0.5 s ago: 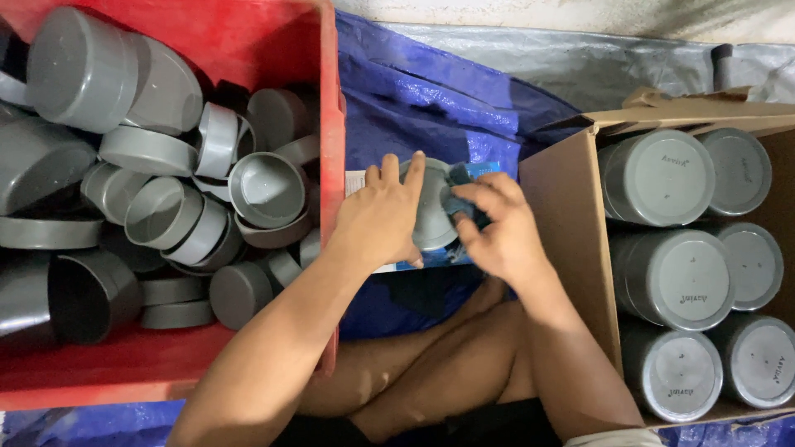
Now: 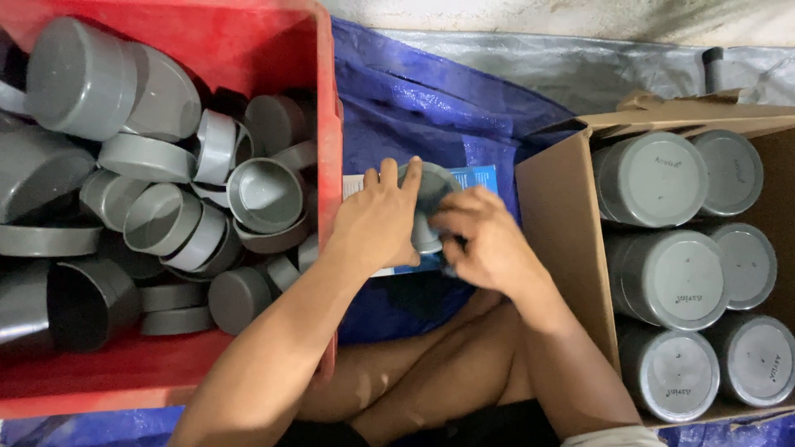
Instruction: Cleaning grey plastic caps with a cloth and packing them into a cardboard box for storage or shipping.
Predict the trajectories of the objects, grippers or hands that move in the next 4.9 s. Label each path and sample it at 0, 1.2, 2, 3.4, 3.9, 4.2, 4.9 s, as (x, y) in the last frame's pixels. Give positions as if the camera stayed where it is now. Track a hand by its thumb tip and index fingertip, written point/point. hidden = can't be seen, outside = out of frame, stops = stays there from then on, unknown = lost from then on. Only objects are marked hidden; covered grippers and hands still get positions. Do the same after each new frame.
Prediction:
grey plastic cap: (422, 206) (675, 275) (764, 389) (720, 391) (714, 393) stops
left hand: (409, 261)/(413, 164) (668, 367)/(708, 229) outside outside/(733, 384) outside/(748, 411) outside/(738, 405) (706, 445)/(729, 396)
right hand: (440, 240)/(429, 228) (670, 354)/(767, 273) outside outside/(784, 404) outside/(754, 397) (689, 443)/(743, 395) outside/(763, 414)

